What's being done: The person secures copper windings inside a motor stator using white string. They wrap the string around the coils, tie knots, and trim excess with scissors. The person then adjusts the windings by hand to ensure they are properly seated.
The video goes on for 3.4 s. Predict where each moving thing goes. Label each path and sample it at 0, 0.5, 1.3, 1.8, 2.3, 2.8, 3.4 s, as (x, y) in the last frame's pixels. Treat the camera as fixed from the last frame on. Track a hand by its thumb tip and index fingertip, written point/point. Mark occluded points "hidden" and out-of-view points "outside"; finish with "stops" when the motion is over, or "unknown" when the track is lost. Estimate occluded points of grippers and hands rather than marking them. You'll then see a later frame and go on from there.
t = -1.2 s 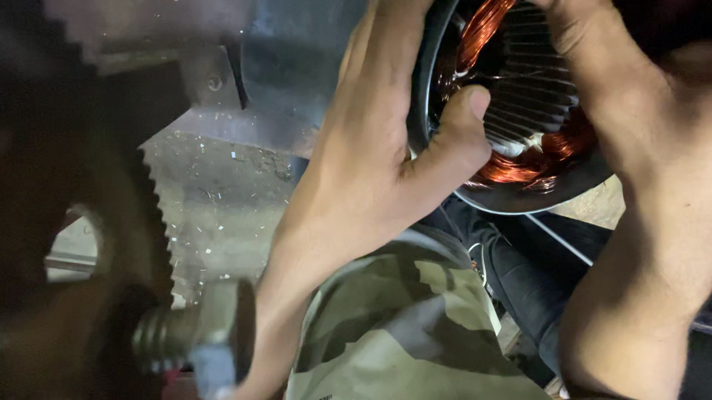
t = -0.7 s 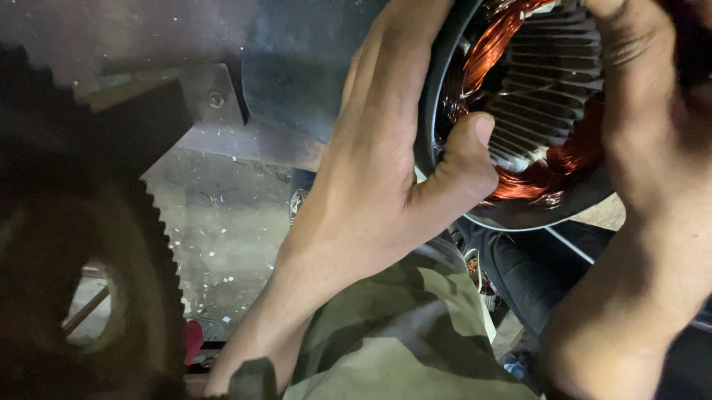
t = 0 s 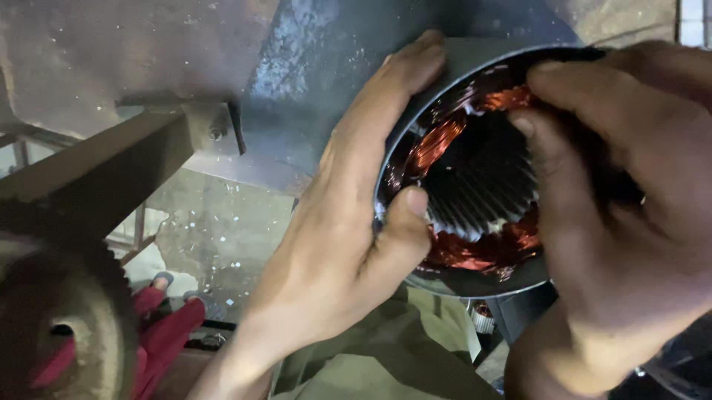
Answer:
motor stator with copper windings: (495, 172) (543, 209) (521, 169) (477, 147) (483, 152) (473, 150) (475, 150)
dark hand tool with pale flat tip: hidden hidden hidden (527, 168) (498, 123) (484, 109) (536, 156)
left hand: (416, 200)/(404, 78) (423, 235)/(438, 133) (405, 197)/(394, 61) (384, 176)/(368, 42) (397, 179)/(403, 32) (403, 171)/(400, 18) (418, 170)/(413, 13)
right hand: (540, 147)/(572, 105) (608, 148)/(639, 105) (586, 204)/(680, 159) (517, 213)/(559, 155) (511, 198)/(526, 143) (507, 189)/(518, 126) (513, 212)/(546, 156)

